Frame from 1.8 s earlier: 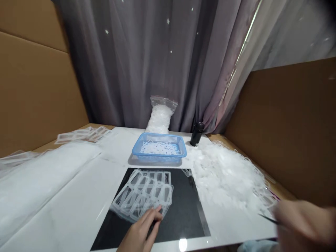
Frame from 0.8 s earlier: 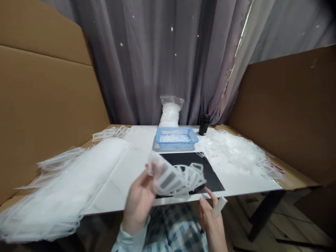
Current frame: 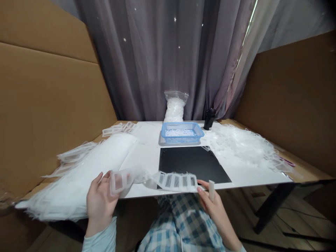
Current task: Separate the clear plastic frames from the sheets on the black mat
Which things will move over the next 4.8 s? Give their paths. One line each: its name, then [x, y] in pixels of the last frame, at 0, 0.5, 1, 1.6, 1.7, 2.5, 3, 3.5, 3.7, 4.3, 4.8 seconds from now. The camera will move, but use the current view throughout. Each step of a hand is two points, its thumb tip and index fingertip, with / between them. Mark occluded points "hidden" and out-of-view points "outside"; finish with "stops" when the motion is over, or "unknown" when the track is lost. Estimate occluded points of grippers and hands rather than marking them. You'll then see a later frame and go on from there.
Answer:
translucent plastic sheet of frames: [155, 181] [159, 183] [194, 158] [190, 160] [190, 160] [187, 157] stops
white-handled craft knife: [212, 190] [233, 187] [255, 144] [201, 145] [193, 140] [178, 148] [179, 150] [180, 152] [180, 158] [181, 158] [187, 143]
left hand: [109, 175]/[112, 175] [121, 172]/[110, 174] [157, 155]/[158, 151] [208, 185]/[204, 171] [212, 188]/[210, 175] [194, 186]/[200, 167] stops
right hand: [198, 187]/[195, 183] [211, 179]/[211, 181] [237, 147]/[242, 151] [201, 131]/[195, 144] [184, 138]/[184, 146] [170, 155]/[170, 155] [171, 156]/[171, 157] [171, 157]/[170, 159] [172, 159]/[169, 162] [174, 161]/[168, 156] [181, 142]/[181, 146]

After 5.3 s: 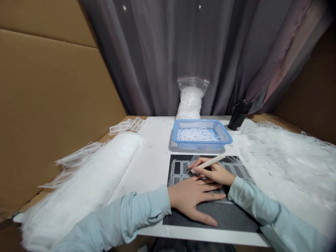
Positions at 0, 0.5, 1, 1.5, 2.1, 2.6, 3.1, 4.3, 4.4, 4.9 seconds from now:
white-handled craft knife: [208, 163] [205, 170] [208, 169] [222, 151] [212, 163] [213, 163] [213, 163] [213, 163] [213, 163] [224, 151]
right hand: [195, 169]/[194, 170] [193, 173]/[190, 173] [194, 164]/[191, 166] [208, 150]/[208, 154] [202, 169]/[201, 171] [203, 169]/[201, 171] [202, 169]/[201, 171] [202, 168]/[201, 171] [201, 168]/[200, 171] [208, 150]/[206, 154]

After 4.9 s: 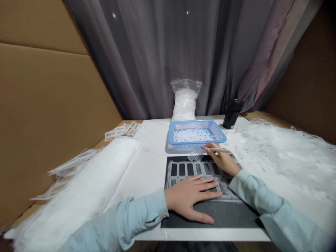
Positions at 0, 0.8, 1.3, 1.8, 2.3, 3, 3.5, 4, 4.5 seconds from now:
white-handled craft knife: [218, 150] [214, 160] [238, 148] [225, 159] [234, 150] [232, 157] [241, 147] [243, 149] [194, 170]
right hand: [203, 150]/[202, 154] [204, 166]/[204, 169] [221, 149]/[219, 152] [214, 164]/[212, 168] [220, 150]/[217, 154] [223, 163]/[224, 167] [227, 150]/[223, 155] [231, 153]/[229, 158] [184, 177]/[183, 179]

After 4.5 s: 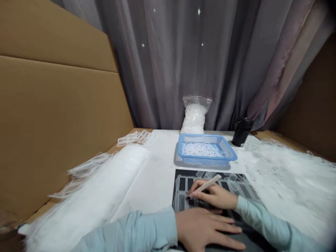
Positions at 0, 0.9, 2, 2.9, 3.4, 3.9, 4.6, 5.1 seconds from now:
white-handled craft knife: [205, 186] [204, 190] [211, 201] [209, 201] [208, 207] [209, 205] [206, 230] [203, 219]
left hand: outside/[245, 249] outside/[247, 251] [188, 234]/[186, 213] [182, 230]/[184, 214] unknown
right hand: [194, 193]/[193, 194] [193, 201]/[189, 206] [196, 213]/[186, 209] [193, 211]/[184, 207] [192, 217]/[182, 215] [191, 215]/[182, 212] [193, 232]/[181, 217] [189, 222]/[180, 216]

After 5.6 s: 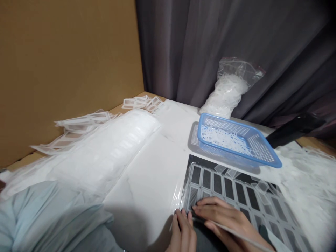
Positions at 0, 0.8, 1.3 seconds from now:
white-handled craft knife: [236, 234] [230, 244] [293, 204]
left hand: [186, 240]/[190, 214] [189, 232]/[187, 215] [188, 230]/[184, 208]
right hand: [206, 226]/[189, 213] [206, 226]/[194, 208] [255, 184]/[247, 169]

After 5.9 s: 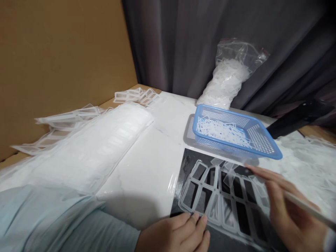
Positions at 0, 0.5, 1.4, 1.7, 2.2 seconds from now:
white-handled craft knife: [299, 202] [269, 231] [264, 233] [266, 235] [255, 239]
right hand: [258, 187]/[248, 173] [230, 220]/[216, 210] [228, 228]/[215, 218] [230, 228]/[216, 217] [228, 234]/[211, 219]

